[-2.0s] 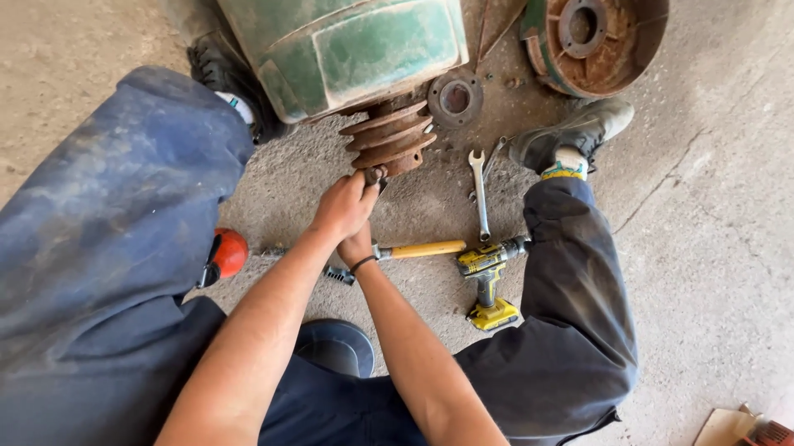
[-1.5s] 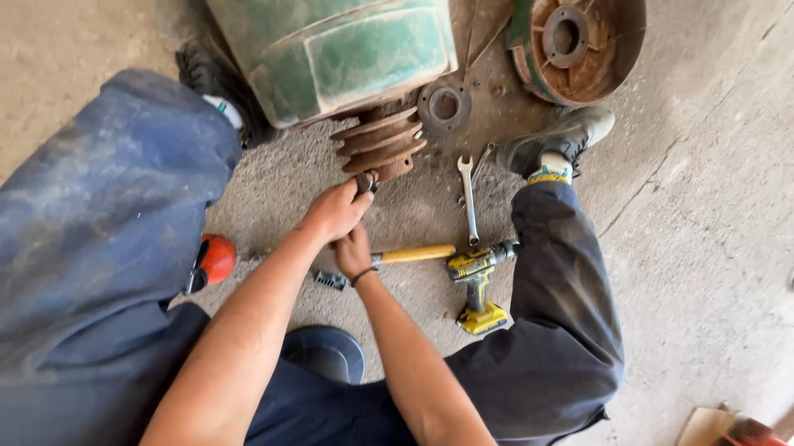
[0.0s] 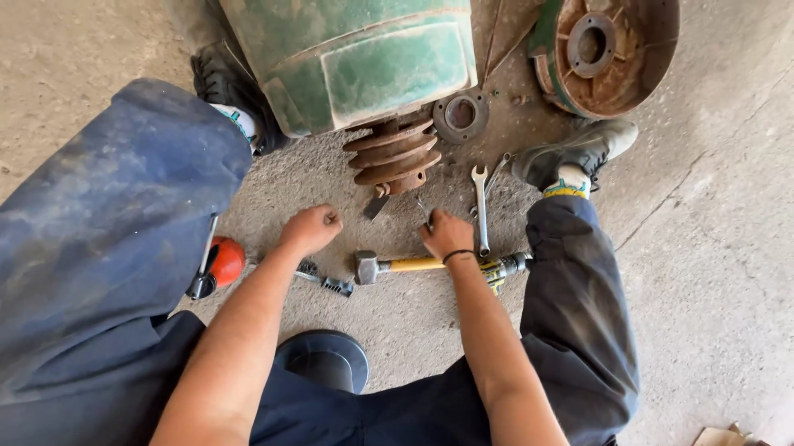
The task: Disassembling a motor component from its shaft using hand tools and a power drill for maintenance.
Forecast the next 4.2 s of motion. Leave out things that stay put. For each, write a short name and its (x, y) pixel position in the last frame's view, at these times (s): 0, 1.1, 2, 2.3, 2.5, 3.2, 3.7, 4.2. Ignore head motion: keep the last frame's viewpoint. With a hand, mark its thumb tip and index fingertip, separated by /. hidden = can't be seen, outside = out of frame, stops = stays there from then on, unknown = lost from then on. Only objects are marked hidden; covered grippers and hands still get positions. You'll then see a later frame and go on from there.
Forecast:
small steel combination wrench: (428, 219) (361, 225) (367, 223) (372, 225) (406, 211) (314, 202) (340, 209) (342, 206)
left hand: (348, 223)/(339, 220) (374, 201)/(385, 208) (380, 198)/(381, 216) (382, 198)/(383, 217) (391, 205)/(393, 212) (329, 175)/(351, 188) (355, 197)/(363, 195) (360, 196)/(367, 194)
right hand: (424, 228)/(435, 226) (346, 250)/(336, 261) (356, 243)/(357, 259) (363, 247)/(364, 262) (421, 230)/(424, 242) (325, 233)/(329, 225) (317, 221)/(322, 213) (321, 206)/(324, 209)

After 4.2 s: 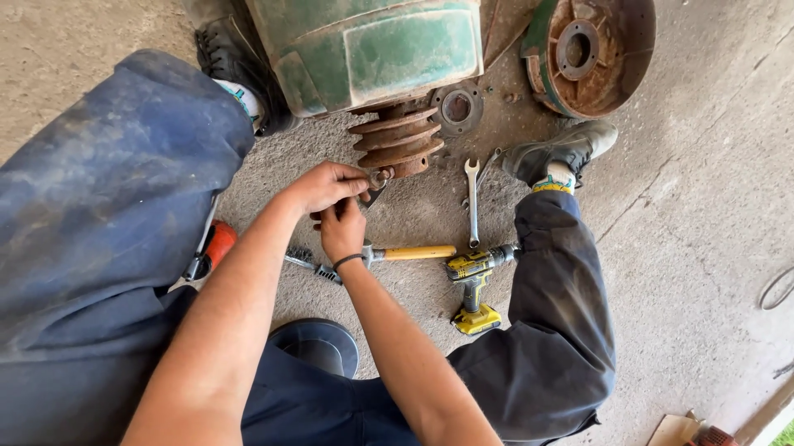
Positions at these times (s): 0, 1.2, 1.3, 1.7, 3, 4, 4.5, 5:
small steel combination wrench: (347, 198) (416, 202) (414, 199) (360, 211) (347, 185) (406, 180) (414, 244) (412, 241)
left hand: (367, 188)/(374, 187) (356, 187)/(371, 183) (361, 187)/(377, 186) (374, 196)/(381, 188) (358, 179)/(357, 177) (365, 170)/(361, 167) (380, 182)/(364, 182) (378, 175)/(361, 188)
right hand: (326, 197)/(327, 200) (427, 211)/(429, 206) (430, 227)/(426, 216) (327, 221)/(339, 213) (315, 196)/(312, 189) (430, 195)/(437, 194) (412, 253)/(414, 255) (404, 246)/(406, 247)

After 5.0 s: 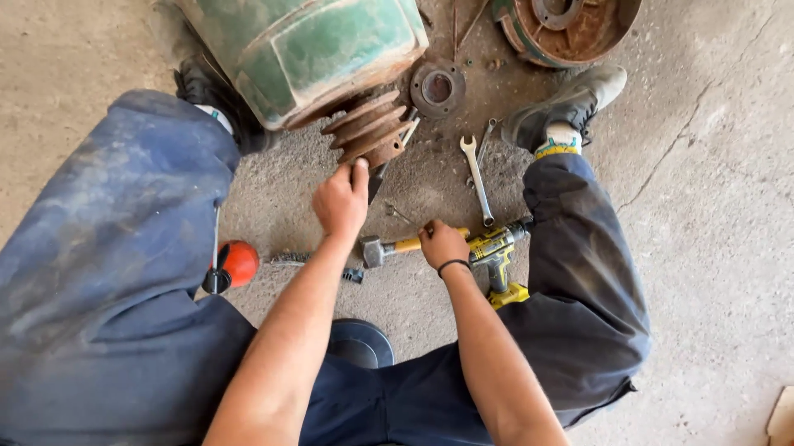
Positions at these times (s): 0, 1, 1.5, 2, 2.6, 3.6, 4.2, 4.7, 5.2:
small steel combination wrench: (413, 224) (438, 228) (436, 228) (442, 225) (454, 218) stops
yellow and black cordless drill: (499, 261) (499, 261) (499, 261) (499, 261) (499, 261) (475, 249) (456, 292) (447, 283) (447, 280)
rusty pulley bolt: (362, 162) (352, 169) (357, 166) (356, 166) (355, 165) (349, 166) stops
left hand: (368, 166)/(359, 182) (351, 168)/(356, 189) (359, 166)/(360, 182) (361, 171)/(351, 183) (360, 173)/(347, 178) (351, 167)/(352, 180) (343, 162)/(347, 174) (349, 165)/(353, 176) (352, 169)/(346, 178)
right hand: (421, 234)/(427, 234) (410, 235)/(417, 233) (406, 240)/(414, 235) (406, 240)/(412, 235) (447, 227)/(450, 223) (459, 255)/(480, 252) (441, 301)/(437, 266) (429, 289)/(428, 268) (429, 288)/(422, 265)

